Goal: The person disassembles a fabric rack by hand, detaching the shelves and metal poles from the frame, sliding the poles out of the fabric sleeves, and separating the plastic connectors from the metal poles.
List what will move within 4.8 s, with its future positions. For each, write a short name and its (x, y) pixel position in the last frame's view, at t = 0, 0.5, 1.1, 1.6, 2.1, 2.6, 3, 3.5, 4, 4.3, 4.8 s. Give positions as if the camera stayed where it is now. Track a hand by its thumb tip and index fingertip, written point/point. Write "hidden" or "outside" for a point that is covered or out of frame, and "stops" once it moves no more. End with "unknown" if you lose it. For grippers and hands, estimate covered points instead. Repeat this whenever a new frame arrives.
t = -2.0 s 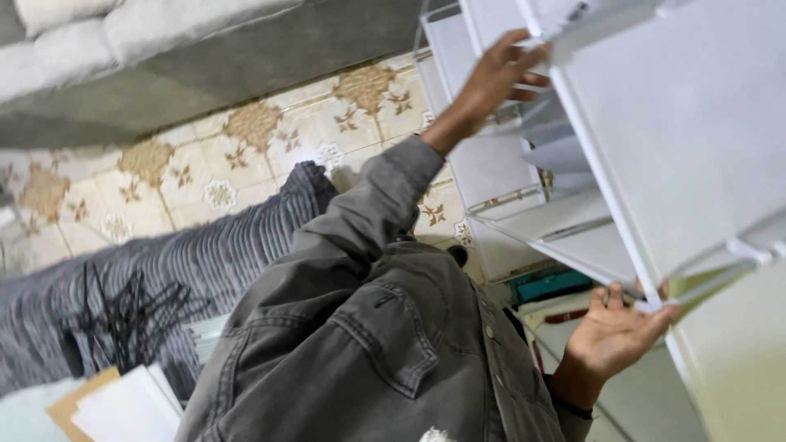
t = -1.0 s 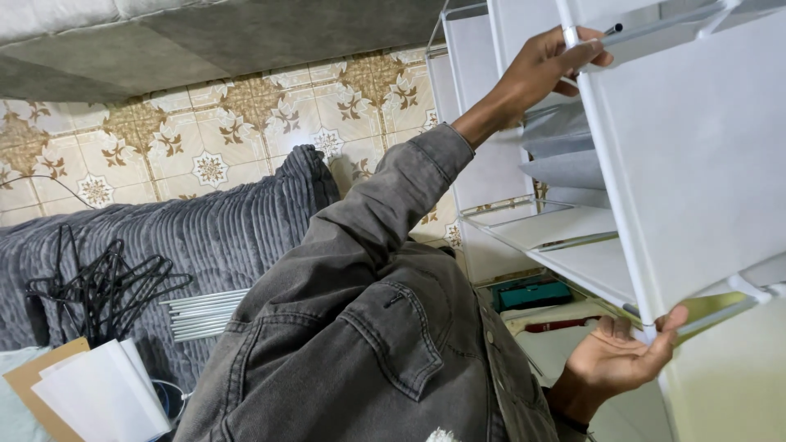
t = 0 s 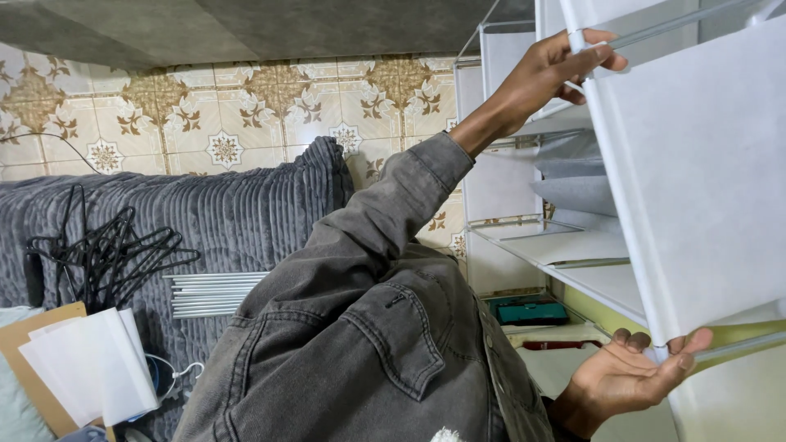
white three-panel fabric rack section: (700, 184) (662, 162) (624, 132) (545, 108) (426, 105) (360, 183) (330, 238) (315, 365) (262, 435) (222, 397) outside
left hand: (600, 56)/(612, 43) (516, 61)/(534, 48) (440, 106)/(461, 93) (360, 164)/(374, 165) (307, 223)/(327, 220) (308, 312)/(324, 302) (310, 352)/(326, 338) outside/(339, 424) outside outside outside
right hand: (690, 358)/(708, 332) (663, 347)/(697, 322) (642, 335)/(667, 304) (588, 292)/(607, 259) (555, 238)/(554, 204) (519, 239)/(501, 216) (492, 268)/(482, 257) (414, 344)/(409, 314) (304, 427)/(297, 376) outside outside

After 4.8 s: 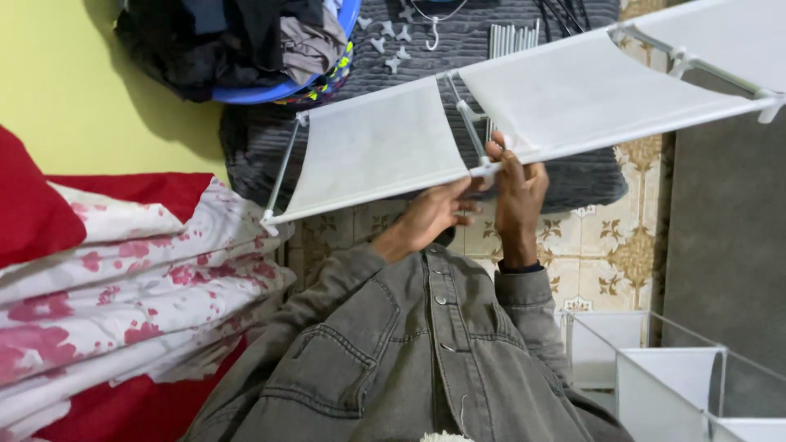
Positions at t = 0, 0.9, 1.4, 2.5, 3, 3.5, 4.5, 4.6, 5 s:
white three-panel fabric rack section: (571, 96) (603, 64) outside outside outside outside outside outside outside
left hand: (461, 179)/(480, 178) (374, 219)/(364, 214) (352, 158)/(342, 163) (312, 48)/(323, 50) (331, 65)/(331, 89) (345, 107)/(348, 113) (276, 158)/(267, 158) (278, 149)/(264, 143) (325, 106)/(300, 81)
right hand: (510, 152)/(503, 138) (563, 109)/(548, 101) (434, 26)/outside (322, 122)/(322, 100) (336, 140)/(331, 121) (389, 135)/(388, 129) (456, 32)/(455, 42) (460, 40)/(457, 50) (430, 64)/(422, 69)

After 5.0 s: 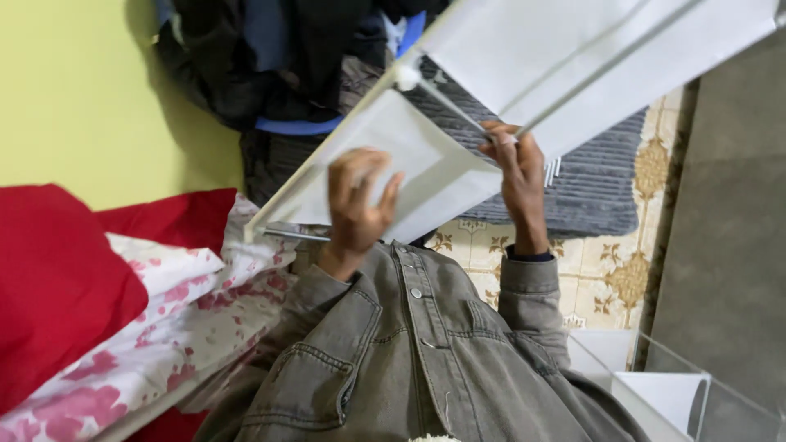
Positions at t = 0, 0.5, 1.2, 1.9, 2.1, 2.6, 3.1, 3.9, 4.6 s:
white three-panel fabric rack section: (577, 55) (615, 102) (677, 205) (612, 261) (606, 262) (599, 255) (584, 285) (605, 281) (559, 278)
metal pole with white hook connector: (620, 55) (672, 101) (698, 244) (598, 291) (589, 293) (578, 278) (539, 288) (575, 299) (532, 293)
left hand: (402, 175)/(385, 154) (480, 135)/(498, 135) (539, 170)/(534, 189) (512, 206)/(498, 220) (506, 209)/(496, 223) (506, 214)/(498, 231) (522, 248)/(504, 256) (554, 244)/(527, 255) (527, 198)/(496, 216)
right hand: (506, 134)/(492, 133) (517, 162)/(512, 149) (518, 191)/(512, 178) (519, 225)/(485, 210) (515, 223)/(478, 213) (497, 230)/(471, 228) (626, 333)/(606, 326) (649, 333)/(639, 310) (617, 327)/(594, 319)

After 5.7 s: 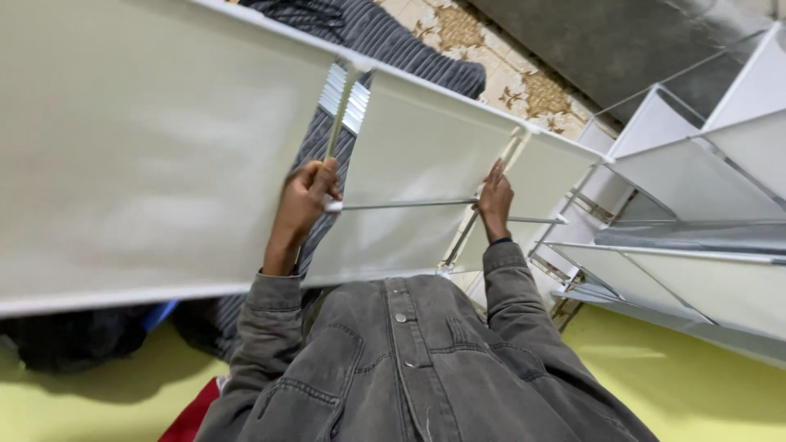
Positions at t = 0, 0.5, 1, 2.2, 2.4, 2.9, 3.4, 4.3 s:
white three-panel fabric rack section: (411, 184) (406, 172) (389, 150) (388, 130) (397, 123) (394, 119) (388, 104) (366, 112)
metal pole with white hook connector: (405, 204) (397, 212) (374, 214) (372, 189) (377, 188) (376, 176) (370, 166) (360, 150)
left hand: (333, 162)/(337, 181) (324, 201)/(325, 217) (312, 196)/(316, 214) (297, 184)/(290, 166) (290, 185)/(286, 160) (291, 175)/(265, 134) (284, 161)/(275, 164) (282, 171)/(272, 180)
right hand: (499, 151)/(480, 178) (459, 175)/(462, 180) (430, 177)/(435, 172) (391, 186)/(401, 196) (395, 184)/(403, 195) (383, 181)/(387, 178) (379, 171)/(383, 167) (361, 160)/(365, 164)

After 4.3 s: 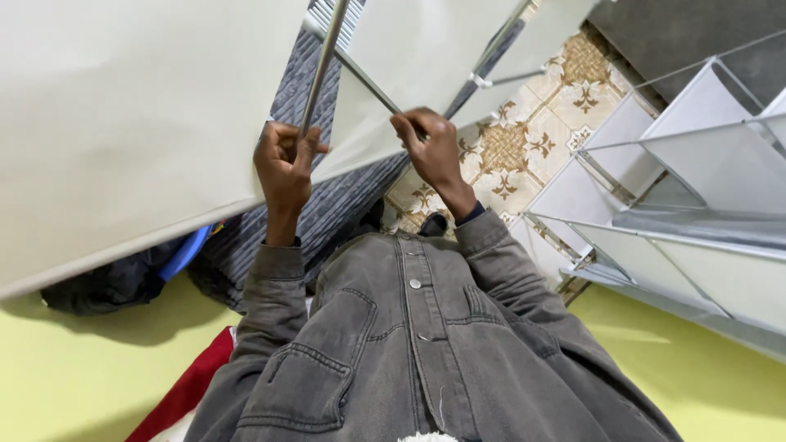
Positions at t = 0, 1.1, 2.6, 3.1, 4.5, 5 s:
white three-panel fabric rack section: (411, 68) (372, 64) (318, 45) (256, 85) (231, 135) (245, 133)
metal pole with white hook connector: (395, 110) (476, 157) (395, 113) (331, 102) (325, 135) (348, 131)
left hand: (315, 128)/(302, 137) (274, 119)/(272, 132) outside (298, 192)/(283, 194) (233, 153)/(232, 156) (250, 152)/(229, 151)
right hand: (397, 122)/(398, 126) (452, 127)/(467, 109) (385, 140)/(395, 136) (315, 127)/(329, 128) (332, 161)/(332, 156) (349, 160)/(351, 157)

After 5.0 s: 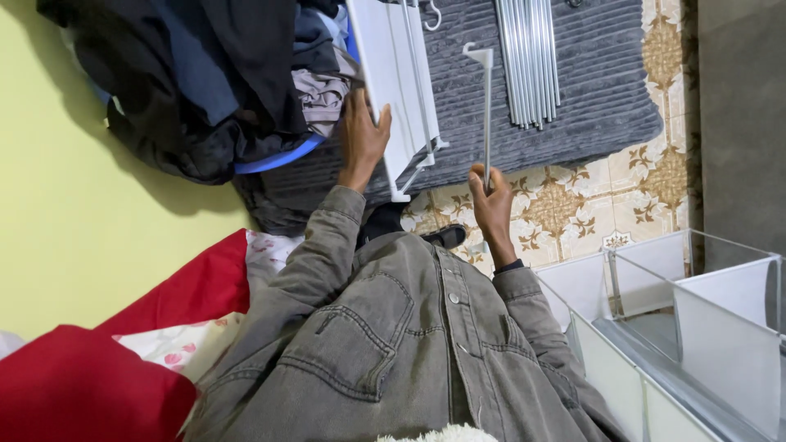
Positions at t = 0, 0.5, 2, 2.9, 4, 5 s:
white three-panel fabric rack section: (395, 86) (409, 93) (382, 98) (388, 98) (428, 107) (428, 107)
metal pole with white hook connector: (488, 147) (467, 174) (477, 186) (480, 178) (489, 199) (548, 247)
left hand: (388, 106)/(369, 92) (409, 133)/(394, 123) (379, 124)/(376, 123) (419, 151)/(396, 123) (469, 147)/(477, 167) (549, 189)/(548, 197)
right hand: (471, 174)/(472, 170) (455, 189)/(460, 180) (466, 200)/(470, 191) (470, 194)/(470, 190) (507, 248)/(497, 247) (562, 290)/(550, 290)

